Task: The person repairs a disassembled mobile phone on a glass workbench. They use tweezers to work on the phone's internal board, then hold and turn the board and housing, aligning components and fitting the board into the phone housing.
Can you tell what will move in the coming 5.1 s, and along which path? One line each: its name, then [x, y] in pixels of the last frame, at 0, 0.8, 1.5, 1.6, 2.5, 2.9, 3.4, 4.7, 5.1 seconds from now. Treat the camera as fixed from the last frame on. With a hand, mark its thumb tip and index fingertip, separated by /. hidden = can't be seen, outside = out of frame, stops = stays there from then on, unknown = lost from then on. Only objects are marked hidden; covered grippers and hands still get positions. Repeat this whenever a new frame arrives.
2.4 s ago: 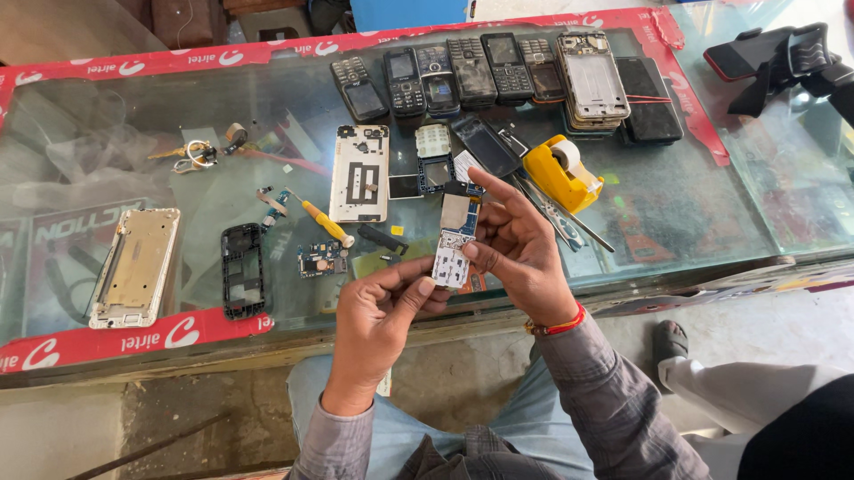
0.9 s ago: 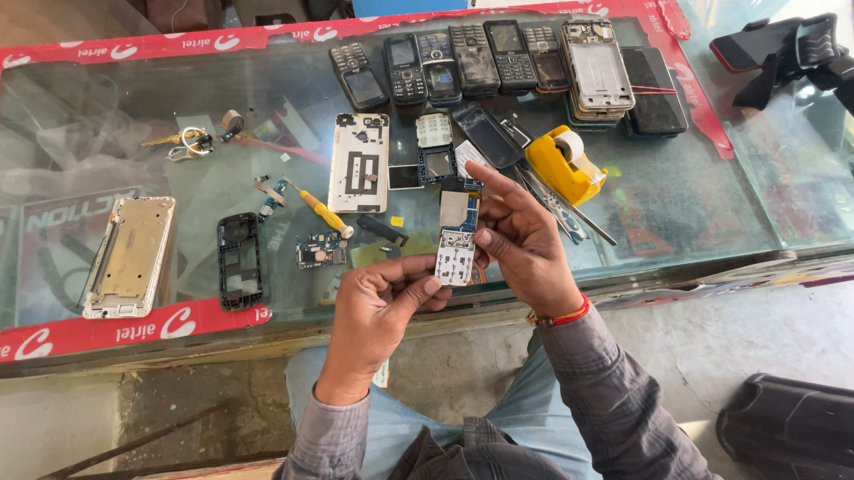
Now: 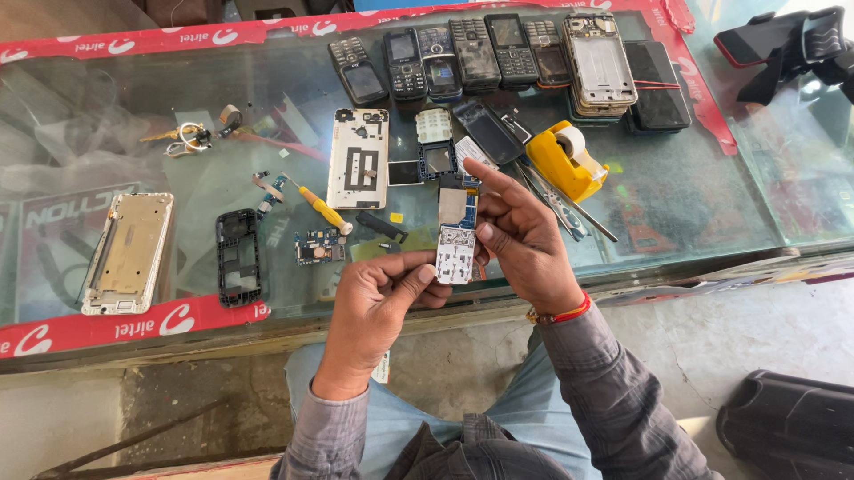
blue phone circuit board with white keypad sheet: [456, 229] [457, 231] [455, 231] [455, 230] [456, 233] [453, 230] [454, 220] [452, 212] [460, 214]
left hand: [429, 269]/[443, 256] [432, 272]/[447, 258] [434, 272]/[446, 256] [433, 273]/[447, 257] [435, 269]/[451, 260] [439, 263]/[453, 258] [447, 255]/[456, 244] [450, 236]/[455, 218] [456, 239]/[459, 218]
right hand: [475, 227]/[471, 164] [475, 226]/[468, 165] [475, 230]/[464, 163] [475, 232]/[466, 165] [471, 231]/[465, 165] [472, 228]/[470, 164] [474, 234]/[464, 209] [471, 229]/[472, 222] [480, 232]/[481, 211]

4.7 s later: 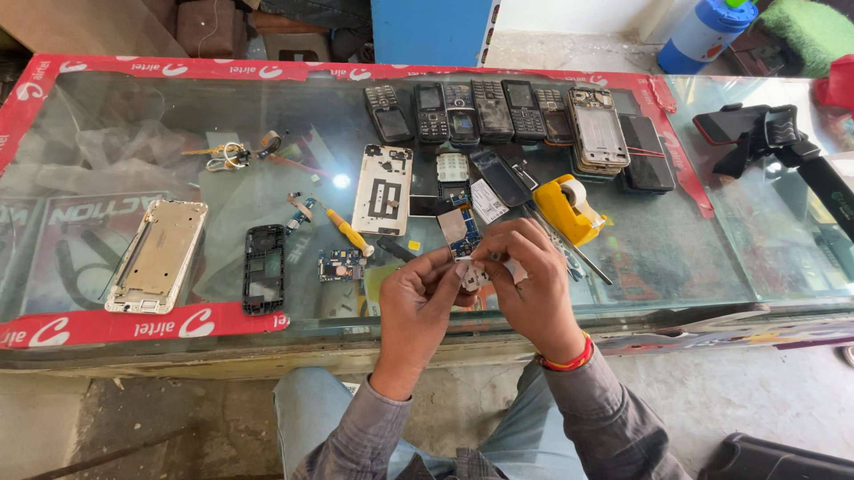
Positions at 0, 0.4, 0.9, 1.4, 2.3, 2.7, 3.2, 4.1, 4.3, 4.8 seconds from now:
left hand: [460, 266]/[464, 250] [465, 269]/[468, 250] [448, 254]/[462, 251] [456, 255]/[458, 256] [452, 256]/[462, 251] stops
right hand: [481, 260]/[483, 254] [488, 264]/[492, 244] [489, 262]/[487, 234] [501, 275]/[504, 257] [486, 263]/[498, 229] [483, 263]/[498, 230] [484, 260]/[500, 225] [477, 259]/[494, 226] stops

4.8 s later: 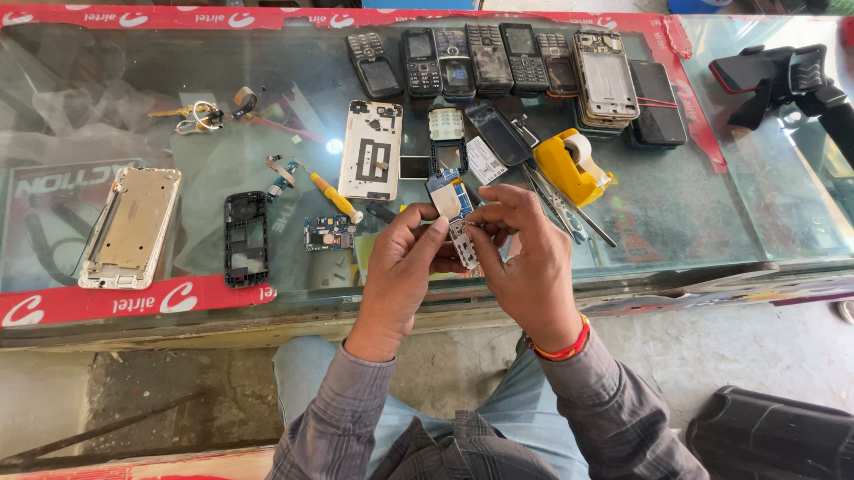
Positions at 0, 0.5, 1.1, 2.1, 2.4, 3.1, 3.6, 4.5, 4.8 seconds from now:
blue phone circuit board with white keypad sheet: [455, 220] [455, 220] [455, 220] [454, 219] [452, 220] [458, 224] [458, 220] [419, 205] [413, 203]
left hand: [440, 220]/[455, 217] [439, 219]/[454, 218] [439, 219]/[454, 220] [438, 220]/[454, 215] [454, 230]/[457, 218] [454, 235]/[455, 216] [461, 252]/[443, 205] [437, 234]/[418, 198] [428, 230]/[406, 193]
right hand: [471, 227]/[487, 191] [468, 229]/[483, 192] [473, 228]/[494, 201] [468, 231]/[496, 198] [466, 231]/[490, 202] [470, 230]/[473, 225] [473, 222]/[472, 222] [487, 165]/[492, 153] [428, 174]/[466, 148]

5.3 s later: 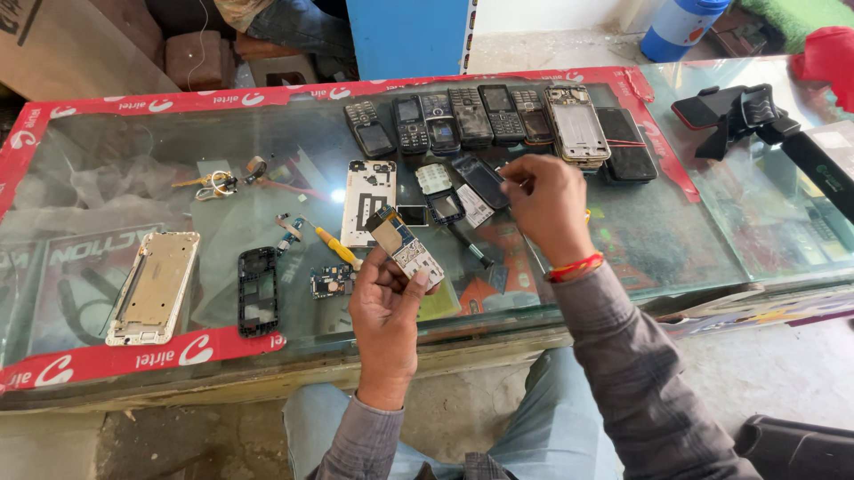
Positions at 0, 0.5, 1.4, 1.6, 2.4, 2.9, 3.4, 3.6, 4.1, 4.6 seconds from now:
blue phone circuit board with white keypad sheet: [404, 247] [316, 262] [405, 271] [402, 272] [423, 274] [416, 269] [389, 261] [392, 261] [403, 265] [429, 275]
black phone front housing with white keypad: [439, 193] [439, 193] [456, 185] [475, 237] [478, 286] [465, 297] stops
small square LCD screen: [412, 215] [412, 215] [412, 215] [412, 215] [412, 215] [412, 215] [410, 212] [412, 208] [430, 244] [443, 252]
left hand: [424, 273]/[400, 239] [341, 292]/[310, 251] [411, 300]/[393, 259] [411, 300]/[389, 256] [415, 301]/[412, 267] [405, 295]/[401, 267] [387, 292]/[376, 263] [388, 292]/[379, 262] [395, 294]/[388, 262] [414, 301]/[416, 272]
right hand: [502, 186]/[503, 174] [477, 247]/[480, 233] [449, 203]/[476, 179] [487, 262]/[495, 219] [500, 306]/[490, 257] [489, 313]/[475, 267] [411, 223]/[410, 198] [414, 219]/[409, 195] [445, 238]/[446, 233] [455, 252]/[463, 238]

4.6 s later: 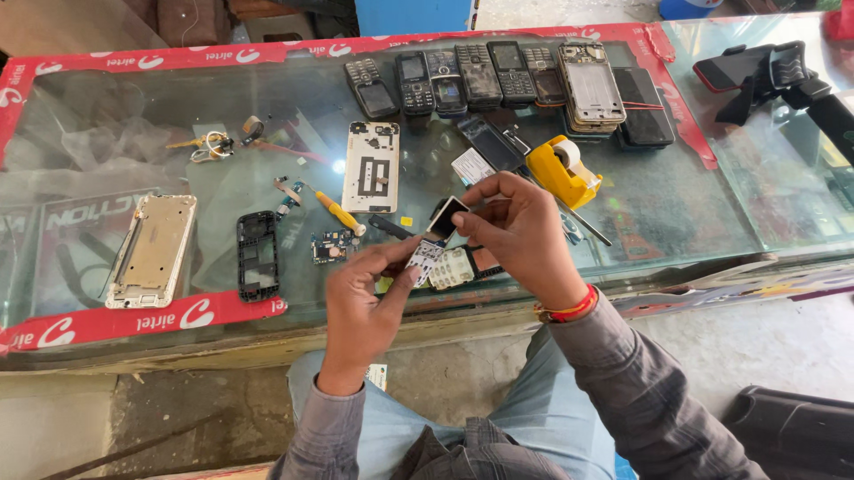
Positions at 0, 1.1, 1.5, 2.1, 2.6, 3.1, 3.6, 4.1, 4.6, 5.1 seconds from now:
blue phone circuit board with white keypad sheet: [432, 243] [465, 259] [467, 259] [464, 259] [460, 261] [464, 262] [476, 253] [482, 249] [485, 255] [489, 262]
black phone front housing with white keypad: [468, 263] [468, 263] [468, 263] [468, 263] [463, 265] [467, 265] [478, 256] [482, 251] [486, 258] [491, 265]
small square LCD screen: [447, 219] [489, 247] hidden hidden hidden hidden hidden hidden hidden hidden
left hand: [416, 269]/[419, 239] [439, 261]/[456, 242] [443, 283]/[469, 254] [426, 298]/[468, 264] [425, 300]/[465, 273] [454, 292]/[460, 276] [460, 284]/[461, 230] [473, 277]/[448, 210] [475, 282]/[449, 211] [482, 288]/[456, 216]
right hand: [459, 219]/[468, 205] [493, 251]/[495, 228] [499, 261]/[508, 250] [503, 266]/[504, 253] [504, 278]/[506, 261] [503, 278]/[499, 249] [514, 272]/[512, 219] [538, 277]/[526, 215] [556, 282]/[542, 215] [561, 282]/[531, 227]

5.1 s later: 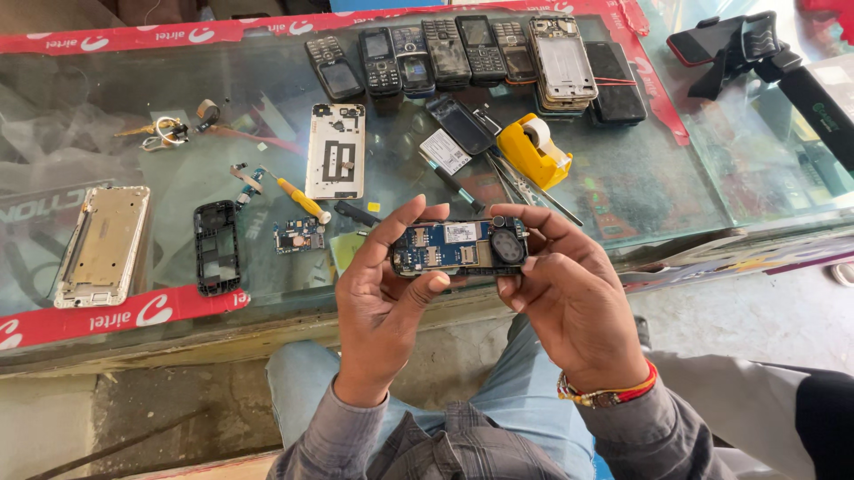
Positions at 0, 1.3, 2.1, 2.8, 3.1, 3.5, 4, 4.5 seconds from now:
blue phone circuit board with white keypad sheet: [456, 247] [453, 243] [471, 261] [462, 261] [458, 290] [429, 294] [422, 289] [429, 295]
black phone front housing with white keypad: [459, 249] [456, 245] [474, 262] [464, 262] [460, 292] [431, 296] [424, 290] [431, 296]
left hand: [448, 274]/[420, 200] [441, 251]/[427, 213] [445, 281]/[442, 237] [436, 279]/[435, 244] [455, 291]/[460, 277] [434, 291]/[436, 283] [427, 293]/[429, 283] [434, 303]/[442, 282]
right hand: [529, 265]/[500, 209] [503, 247]/[491, 215] [504, 264]/[499, 217] [499, 252]/[488, 226] [485, 262]/[468, 246] [447, 251]/[434, 242] [460, 266]/[446, 244] [469, 288]/[476, 261]

